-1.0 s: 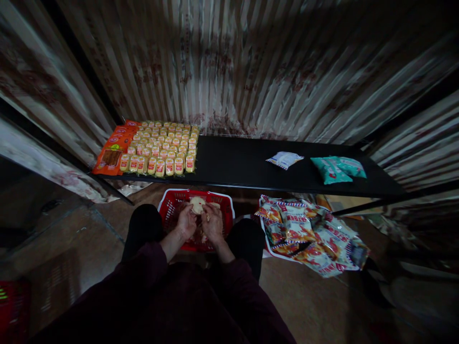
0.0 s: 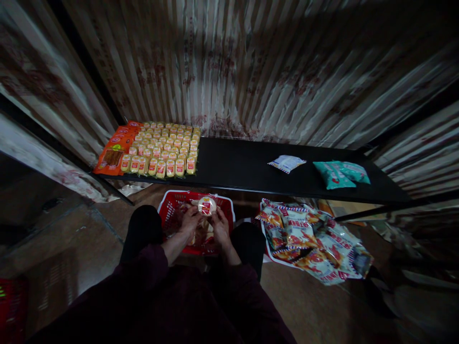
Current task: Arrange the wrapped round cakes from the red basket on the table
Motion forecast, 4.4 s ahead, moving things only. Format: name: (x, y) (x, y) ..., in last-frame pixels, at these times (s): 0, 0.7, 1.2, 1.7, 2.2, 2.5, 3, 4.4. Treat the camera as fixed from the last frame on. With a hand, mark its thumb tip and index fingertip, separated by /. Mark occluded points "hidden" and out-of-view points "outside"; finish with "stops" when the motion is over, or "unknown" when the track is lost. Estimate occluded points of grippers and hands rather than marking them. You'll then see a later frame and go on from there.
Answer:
wrapped round cake with red label: (207, 206) (210, 204) (214, 181) (216, 164) (216, 156) (215, 153) (214, 146) (209, 132)
left hand: (205, 213)/(201, 208) (205, 207)/(203, 206) (208, 187)/(207, 184) (210, 171)/(209, 165) (211, 164)/(211, 157) (212, 161)/(210, 153) (213, 154)/(210, 147) (215, 141)/(219, 141)

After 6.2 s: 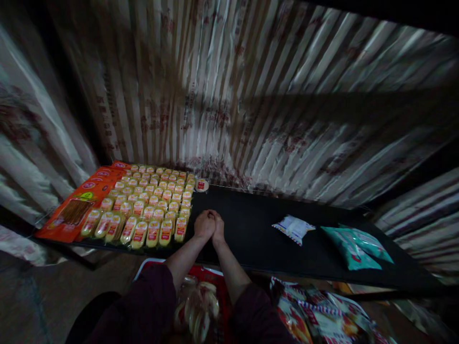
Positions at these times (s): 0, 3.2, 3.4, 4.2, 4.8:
wrapped round cake with red label: hidden (176, 320) (182, 313) (183, 326) (187, 318)
left hand: (212, 217)/(216, 213) (172, 325)/(174, 313) (179, 332)/(181, 311) outside/(182, 326) (181, 329)/(180, 302)
right hand: (209, 219)/(206, 213) (190, 327)/(188, 318) unknown

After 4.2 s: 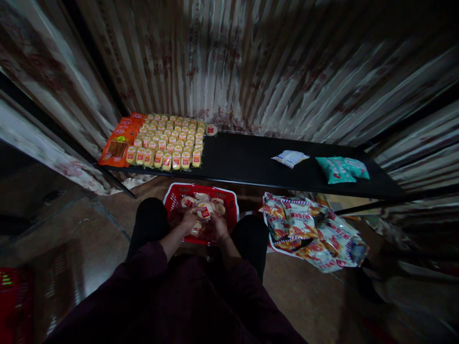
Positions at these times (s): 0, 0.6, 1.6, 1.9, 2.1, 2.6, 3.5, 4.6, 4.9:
wrapped round cake with red label: (205, 210) (207, 207) (213, 198) (215, 194) (215, 192) (218, 188) (219, 183) (219, 173) (224, 167)
left hand: (207, 219)/(205, 210) (204, 211)/(202, 200) (208, 200)/(208, 193) (208, 196)/(209, 190) (208, 193)/(208, 188) (211, 191)/(211, 185) (212, 188)/(212, 182) (217, 175)/(219, 174) (219, 170)/(220, 169)
right hand: (211, 213)/(213, 211) (214, 211)/(215, 208) (220, 202)/(222, 198) (222, 198)/(224, 194) (223, 196)/(224, 191) (226, 191)/(227, 186) (226, 187)/(229, 180) (219, 183)/(222, 174) (224, 175)/(225, 170)

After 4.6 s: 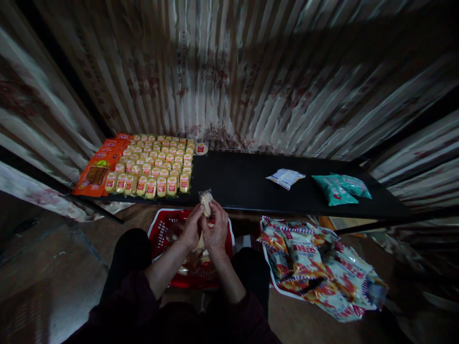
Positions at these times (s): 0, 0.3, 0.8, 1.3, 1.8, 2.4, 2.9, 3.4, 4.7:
wrapped round cake with red label: (207, 204) (212, 194) (209, 183) (205, 173) (205, 163) (205, 154) (202, 150) stops
left hand: (204, 207)/(207, 203) (206, 201)/(207, 197) (205, 194)/(204, 188) (203, 185)/(203, 179) (206, 171)/(207, 167) (208, 161)/(210, 157) (207, 157)/(209, 154) (205, 155)/(207, 156) (208, 155)/(213, 153)
right hand: (206, 215)/(210, 204) (212, 205)/(214, 199) (214, 191)/(218, 185) (212, 180)/(215, 177) (212, 170)/(215, 167) (211, 161)/(214, 158) (209, 156)/(212, 155) stops

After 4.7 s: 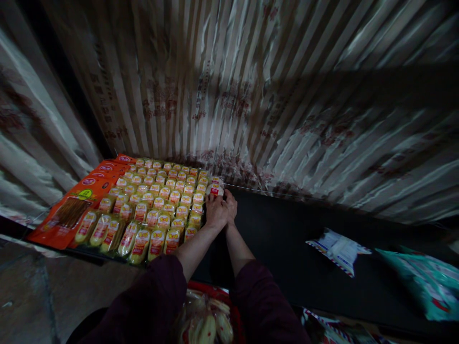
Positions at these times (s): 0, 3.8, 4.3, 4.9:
wrapped round cake with red label: (215, 190) (211, 215) stops
left hand: (226, 201)/(231, 197) outside/(193, 341) (189, 342)/(190, 332) outside/(192, 325)

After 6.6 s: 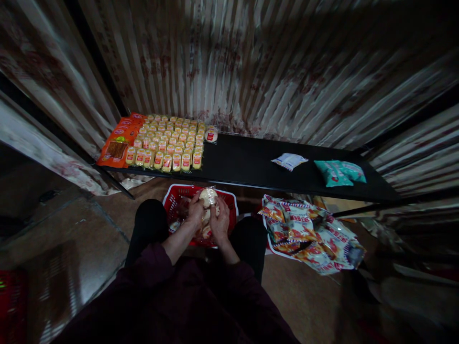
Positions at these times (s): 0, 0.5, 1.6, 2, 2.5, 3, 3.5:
wrapped round cake with red label: (209, 197) (209, 196) (213, 193) (219, 193) (218, 192) (222, 178) (220, 162)
left hand: (206, 199)/(206, 193) (207, 199)/(205, 192) (213, 199)/(210, 189) (213, 197)/(217, 192) (214, 201)/(215, 194) (216, 186)/(215, 178) (216, 172)/(216, 162)
right hand: (214, 206)/(214, 199) (217, 204)/(216, 197) (217, 203)/(215, 193) (218, 199)/(219, 192) (226, 198)/(224, 193) (230, 180)/(229, 178) (225, 166)/(227, 164)

